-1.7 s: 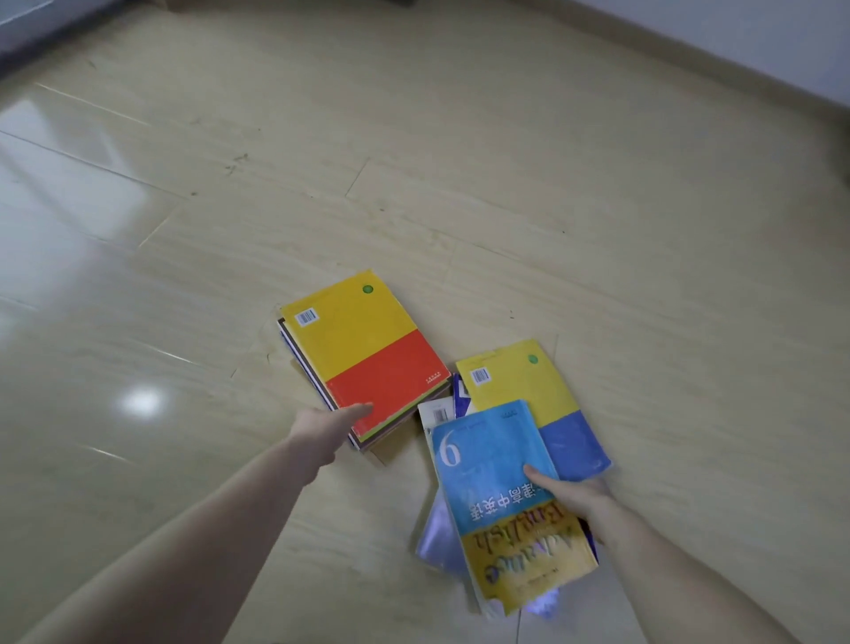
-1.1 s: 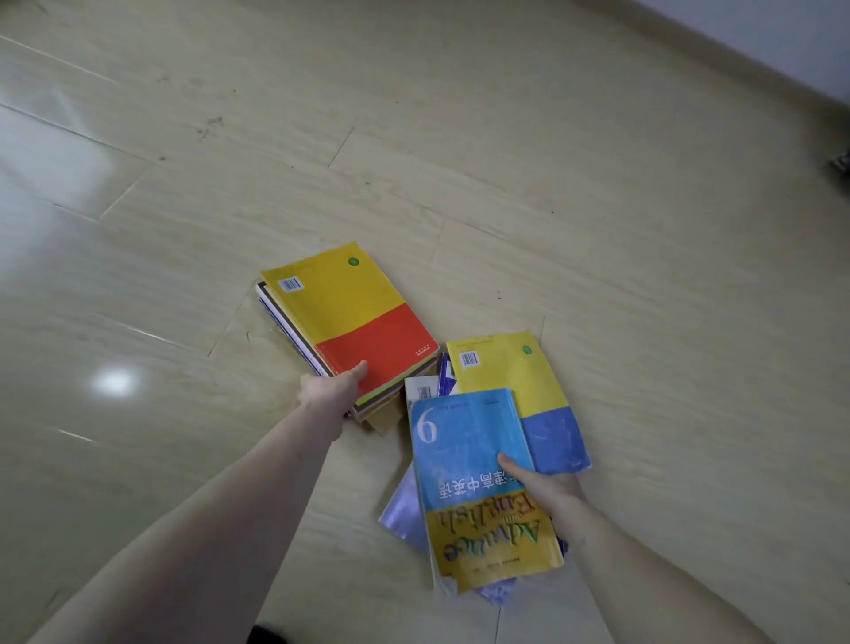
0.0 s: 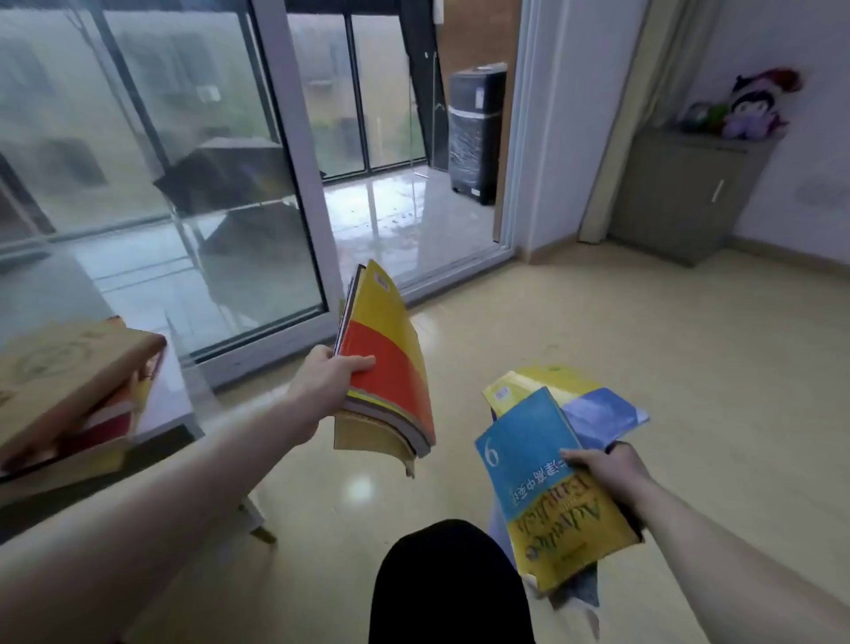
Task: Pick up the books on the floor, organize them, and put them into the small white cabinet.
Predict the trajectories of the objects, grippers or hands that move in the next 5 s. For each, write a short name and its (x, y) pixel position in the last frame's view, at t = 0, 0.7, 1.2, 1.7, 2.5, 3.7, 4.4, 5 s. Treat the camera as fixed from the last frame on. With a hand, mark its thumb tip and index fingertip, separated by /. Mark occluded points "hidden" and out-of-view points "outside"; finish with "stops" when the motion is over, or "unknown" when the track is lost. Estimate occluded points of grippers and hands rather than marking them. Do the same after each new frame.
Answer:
stack of books with yellow and red cover: (384, 365) outside outside outside stops
light blue and yellow English 6 book: (551, 489) (116, 209) outside outside outside outside outside outside
dark blue and yellow English 10 book: (578, 402) (186, 123) outside outside outside outside (2, 331) (36, 299)
pale purple physics textbook: (502, 531) (49, 296) outside outside outside outside outside outside
math textbook with dark purple back: (485, 520) outside outside outside outside stops
left hand: (377, 355)/(357, 357) outside outside outside outside outside outside outside
right hand: (556, 459)/(571, 462) (147, 172)/(172, 194) outside outside outside (61, 378)/(42, 374) unknown

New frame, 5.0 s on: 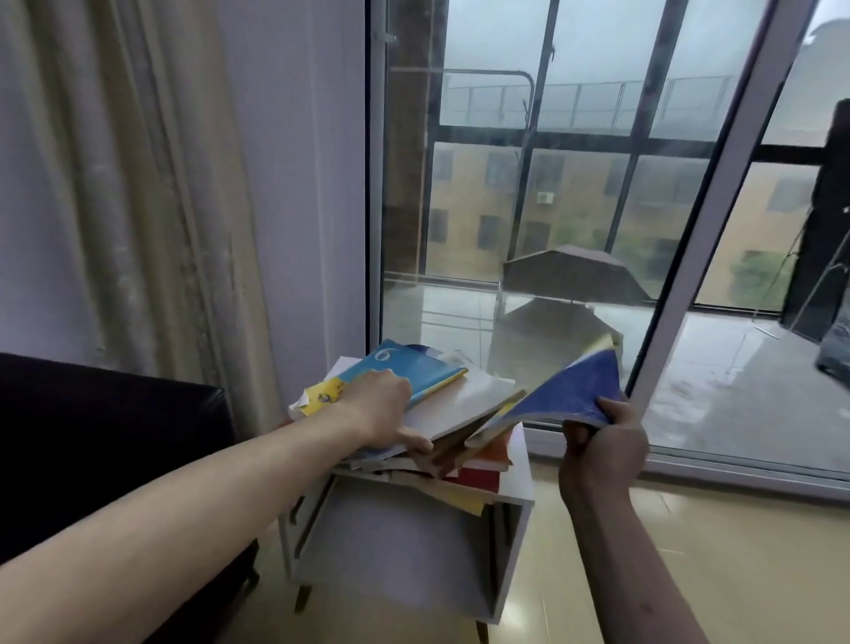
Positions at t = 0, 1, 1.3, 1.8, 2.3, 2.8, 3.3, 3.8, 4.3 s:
light blue and yellow English 6 book: (392, 376) (197, 547) outside outside outside outside (346, 613) (332, 609) (322, 608)
dark blue and yellow English 10 book: (558, 396) (448, 416) (339, 614) outside (363, 626) (341, 628) (360, 539) (356, 545) (359, 551)
pale purple physics textbook: (458, 402) (419, 404) stops
left hand: (436, 440)/(398, 414) (142, 417)/(172, 403) (170, 585)/(184, 571) outside outside/(321, 638) (337, 576)/(318, 599) (358, 549)/(334, 578) (330, 518)/(313, 502) (353, 552)/(344, 550)
right hand: (594, 403)/(597, 394) (511, 377)/(523, 390) (368, 454)/(330, 450) (359, 563)/(340, 556) (385, 549)/(367, 541) (355, 567)/(388, 508) (334, 611)/(350, 577) (347, 586)/(345, 586) (339, 596)/(332, 587)

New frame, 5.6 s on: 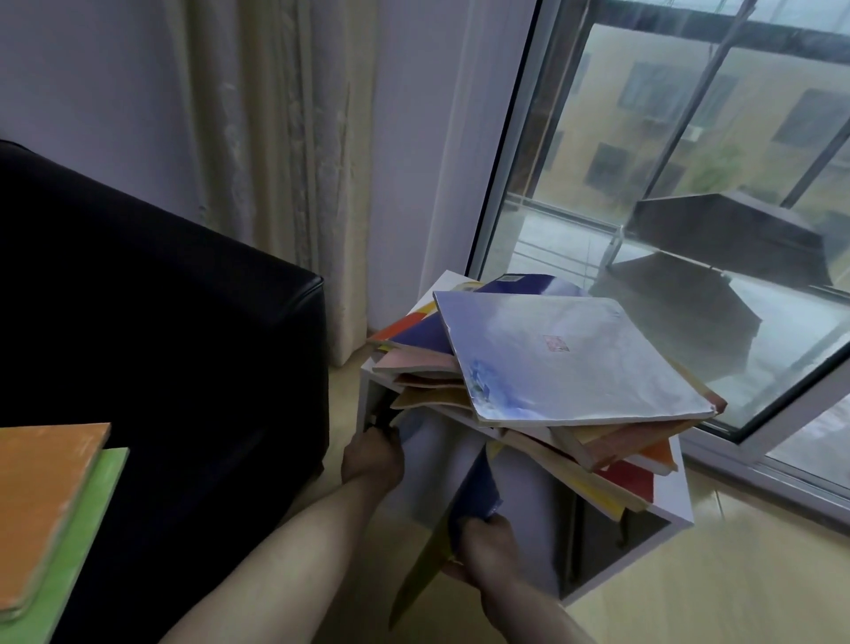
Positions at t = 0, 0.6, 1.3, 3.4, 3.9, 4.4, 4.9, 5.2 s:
light blue and yellow English 6 book: (396, 425) (399, 435) (399, 429) (399, 429) (399, 429) (424, 509) (422, 520) (412, 540)
dark blue and yellow English 10 book: (456, 524) (450, 519) (445, 447) (463, 460) (495, 479) (496, 501) (495, 508) (453, 516)
left hand: (392, 427)/(386, 448) (381, 438)/(375, 439) (337, 469)/(338, 467) (329, 495)/(333, 490) (368, 500)/(366, 491) (423, 542)/(406, 549) (408, 532)/(401, 532) (419, 509)/(406, 522)
right hand: (465, 529)/(453, 522) (458, 523)/(445, 514) (441, 451)/(439, 447) (374, 447)/(415, 438) (453, 510)/(460, 505) (450, 550)/(458, 545) (460, 556)/(464, 536) (451, 591)/(445, 580)

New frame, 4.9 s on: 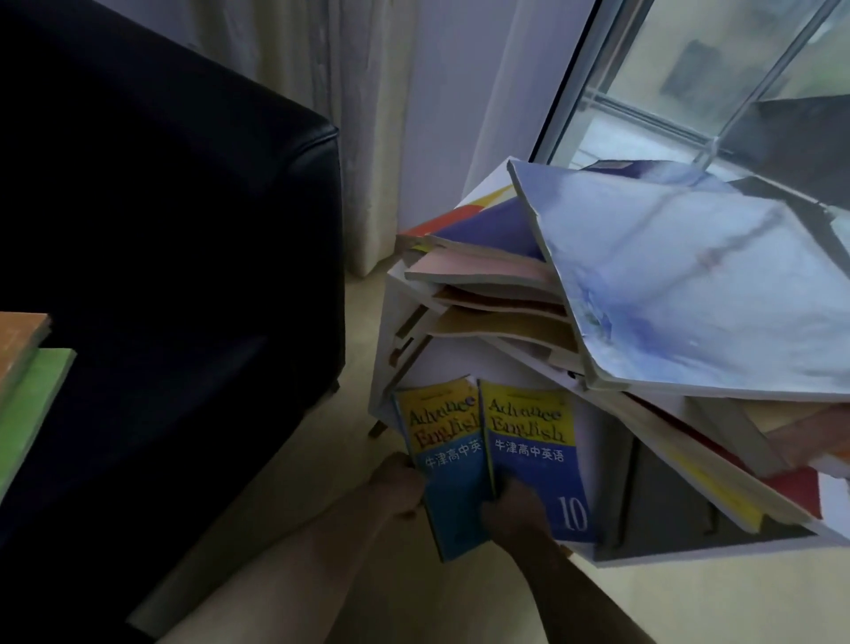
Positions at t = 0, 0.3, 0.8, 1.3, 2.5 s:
light blue and yellow English 6 book: (449, 465) (435, 486) (429, 477) (427, 382) (428, 356)
dark blue and yellow English 10 book: (534, 458) (485, 462) (480, 462) (466, 384) (478, 390)
left hand: (430, 472)/(422, 470) (445, 451)/(429, 461) (437, 440)/(433, 434) (436, 405)/(431, 373) (419, 401)/(413, 375)
right hand: (487, 505)/(493, 483) (475, 544)/(469, 531) (463, 519)/(460, 557) (451, 418)/(439, 413) (489, 422)/(530, 433)

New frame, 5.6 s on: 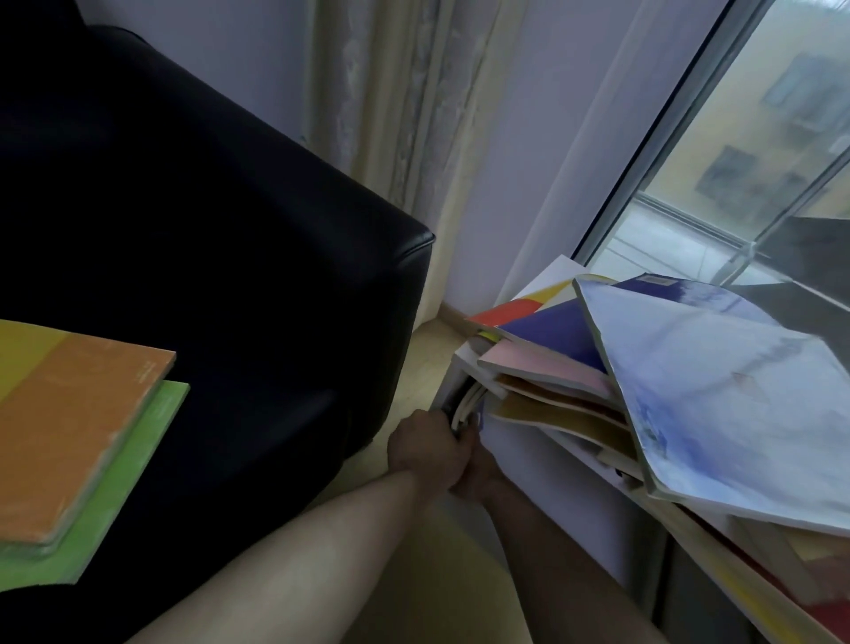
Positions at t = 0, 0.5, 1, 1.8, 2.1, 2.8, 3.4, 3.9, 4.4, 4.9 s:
light blue and yellow English 6 book: (458, 409) (461, 404) (460, 414) (453, 441) (447, 449) outside stops
dark blue and yellow English 10 book: (471, 412) (473, 416) (470, 426) (468, 445) (465, 449) (514, 538) stops
pale purple physics textbook: (724, 398) (724, 398) (724, 398) (724, 398) (724, 398) (724, 398) (663, 410) outside (775, 501) (738, 526)
math textbook with dark purple back: (564, 328) (564, 328) (564, 328) (564, 328) (564, 328) (564, 328) (564, 328) (564, 328) (642, 338) (638, 348)
left hand: (474, 413)/(443, 436) (465, 404)/(443, 425) (469, 421)/(456, 437) (467, 449)/(450, 447) (435, 469)/(425, 449) (655, 409)/(630, 442) outside (616, 398)/(627, 380) (605, 395)/(595, 315) (595, 401)/(583, 358)

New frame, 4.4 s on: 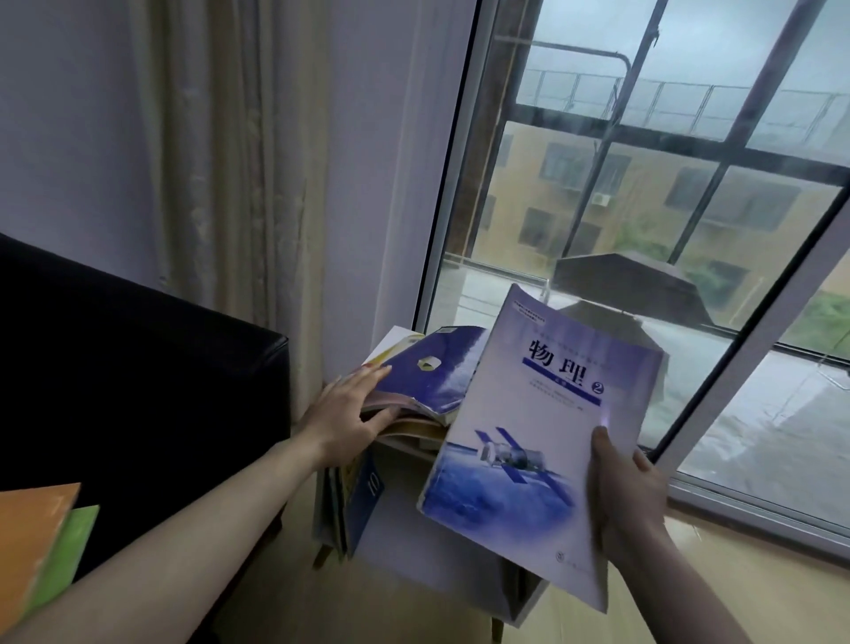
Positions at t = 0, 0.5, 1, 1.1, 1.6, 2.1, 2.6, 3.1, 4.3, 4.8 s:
pale purple physics textbook: (545, 445) (536, 470) (533, 474) (534, 476) (528, 474) (545, 458) (513, 478) (425, 567) (392, 619) (412, 601)
math textbook with dark purple back: (428, 369) (426, 376) (424, 377) (423, 377) (422, 376) (376, 342) (264, 542) (262, 610) (424, 501) outside
left hand: (398, 405)/(390, 364) (393, 410)/(388, 389) (394, 411)/(384, 385) (385, 413)/(378, 377) (376, 397)/(378, 379) (304, 268)/(310, 271) (271, 412)/(276, 424) (292, 486)/(277, 515) (353, 562)/(341, 545) (406, 547)/(383, 565)
right hand: (595, 423)/(590, 435) (579, 444)/(578, 457) (581, 448)/(581, 461) (580, 449)/(580, 461) (575, 445)/(574, 457) (583, 442)/(578, 450) (540, 447)/(531, 442) (444, 537)/(446, 534) (424, 581)/(420, 584) (427, 617)/(464, 555)

